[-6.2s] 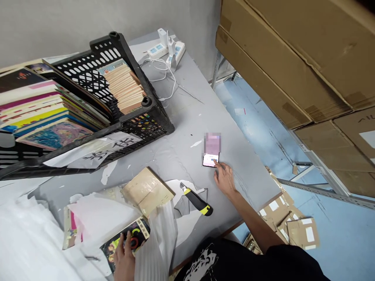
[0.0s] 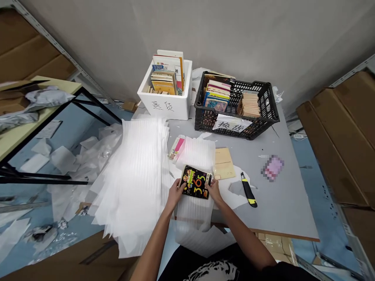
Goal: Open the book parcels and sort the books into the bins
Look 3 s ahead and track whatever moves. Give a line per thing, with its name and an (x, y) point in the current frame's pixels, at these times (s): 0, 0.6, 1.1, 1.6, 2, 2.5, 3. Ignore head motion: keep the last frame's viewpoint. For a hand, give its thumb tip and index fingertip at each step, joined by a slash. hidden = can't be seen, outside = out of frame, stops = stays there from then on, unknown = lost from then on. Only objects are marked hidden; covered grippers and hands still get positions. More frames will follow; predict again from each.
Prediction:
black 365 book: (196, 182) (229, 164) stops
pink and pale green book: (179, 148) (179, 148) (179, 148) (179, 148) (179, 148) (179, 148) (187, 154)
white foam wrap sheet: (195, 211) (198, 197) (171, 191) (134, 184) (139, 187) (139, 194) (138, 177)
left hand: (185, 184)/(184, 183) (189, 176)/(183, 170) (160, 177)/(166, 169) (117, 153)/(120, 146) (130, 161)/(115, 153) (121, 186)/(115, 181) (176, 159)/(175, 154)
right hand: (205, 182)/(210, 178) (235, 160)/(235, 163) (186, 184)/(189, 177) (148, 168)/(152, 169) (153, 177)/(157, 176) (158, 181)/(157, 181) (193, 165)/(194, 159)

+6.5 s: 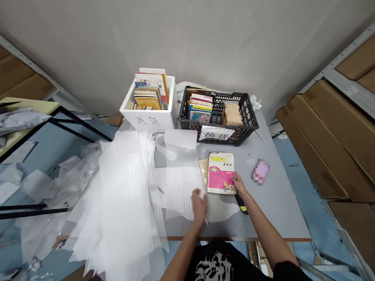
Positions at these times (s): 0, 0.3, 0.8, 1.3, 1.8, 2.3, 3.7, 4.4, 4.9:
pink and pale green book: (221, 173) (223, 174) (223, 176) (223, 176) (223, 176) (223, 176) (222, 171) (221, 178) (219, 182)
white foam wrap sheet with tape: (180, 187) (186, 185) (147, 202) (127, 227) (122, 226) (125, 210) (141, 194) stops
left hand: (204, 194)/(199, 189) (178, 186)/(172, 186) (125, 211)/(128, 215) (114, 250)/(117, 256) (114, 251)/(114, 252) (115, 219)/(97, 227) (214, 167)/(211, 166) (209, 175)/(206, 174) (206, 178)/(205, 177)
right hand: (230, 175)/(231, 172) (219, 177)/(221, 170) (170, 175)/(168, 179) (145, 190)/(146, 192) (145, 191)/(149, 189) (148, 202)/(158, 190) (229, 172)/(229, 171) (240, 157)/(237, 162) (237, 156)/(229, 159)

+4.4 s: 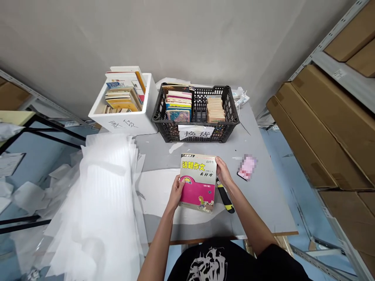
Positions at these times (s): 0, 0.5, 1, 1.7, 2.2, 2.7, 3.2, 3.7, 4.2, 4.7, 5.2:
pink and pale green book: (197, 182) (194, 186) (198, 182) (200, 172) (192, 164) (195, 164) (203, 178) (202, 181) (198, 173) (188, 180) (188, 176)
left hand: (185, 179)/(185, 177) (183, 182)/(183, 180) (186, 177)/(186, 178) (188, 168)/(187, 171) (181, 162)/(180, 167) (183, 162)/(183, 166) (190, 172)/(189, 174) (189, 178)/(189, 177) (188, 171)/(188, 169) (183, 172)/(183, 169) (172, 168)/(174, 163)
right hand: (215, 158)/(214, 163) (210, 158)/(206, 161) (209, 153)/(209, 157) (211, 154)/(208, 160) (210, 177)/(206, 179) (213, 181)/(208, 182) (219, 150)/(216, 154) (219, 152)/(214, 158) (206, 170)/(202, 167) (196, 178)/(197, 169) (195, 167)/(196, 163)

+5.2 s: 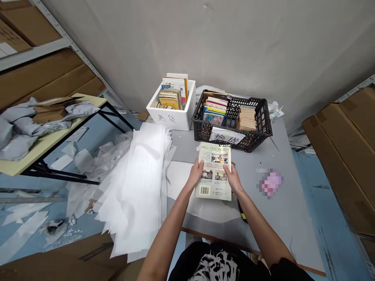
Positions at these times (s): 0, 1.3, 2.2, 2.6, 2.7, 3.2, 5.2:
black 365 book: (227, 173) (227, 173) (227, 173) (227, 173) (225, 175) (223, 175) (208, 169)
pink and pale green book: (214, 171) (196, 176) (186, 176) (184, 173) (183, 173) stops
left hand: (203, 160)/(204, 157) (182, 156)/(179, 152) (171, 152)/(172, 152) (174, 154)/(174, 154) (174, 154)/(175, 151) (217, 171)/(216, 169) (202, 160)/(203, 162)
right hand: (223, 164)/(222, 162) (206, 171)/(206, 165) (194, 170)/(195, 167) (203, 174)/(203, 170) (215, 173)/(217, 169) (230, 172)/(230, 173) (217, 180)/(213, 181)

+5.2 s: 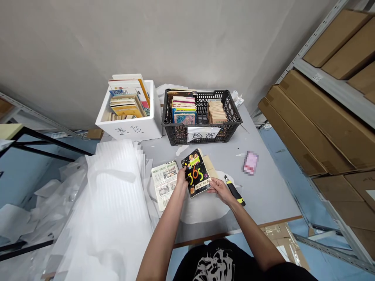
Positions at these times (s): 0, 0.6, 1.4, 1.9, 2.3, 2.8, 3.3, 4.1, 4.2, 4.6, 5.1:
black 365 book: (196, 173) (196, 180) (227, 164) stops
tan paperback book: (210, 167) (210, 167) (206, 171) (209, 170) (208, 166) (210, 169) (205, 177) (206, 182) (201, 177) (185, 175) (156, 175)
left hand: (187, 164)/(188, 166) (184, 171)/(184, 171) (202, 172)/(193, 171) (199, 169)/(195, 170) (203, 163)/(201, 163) (204, 177)/(204, 176) (188, 166)/(189, 166) (189, 166)/(195, 166) unknown
right hand: (209, 182)/(206, 183) (207, 178)/(205, 181) (236, 162)/(234, 167) (225, 169)/(225, 164) (215, 167)/(213, 165) (214, 159)/(210, 168) (213, 172)/(208, 169) (211, 156)/(207, 163) (207, 162)/(208, 168) (200, 188)/(195, 186) (179, 183)/(177, 179)

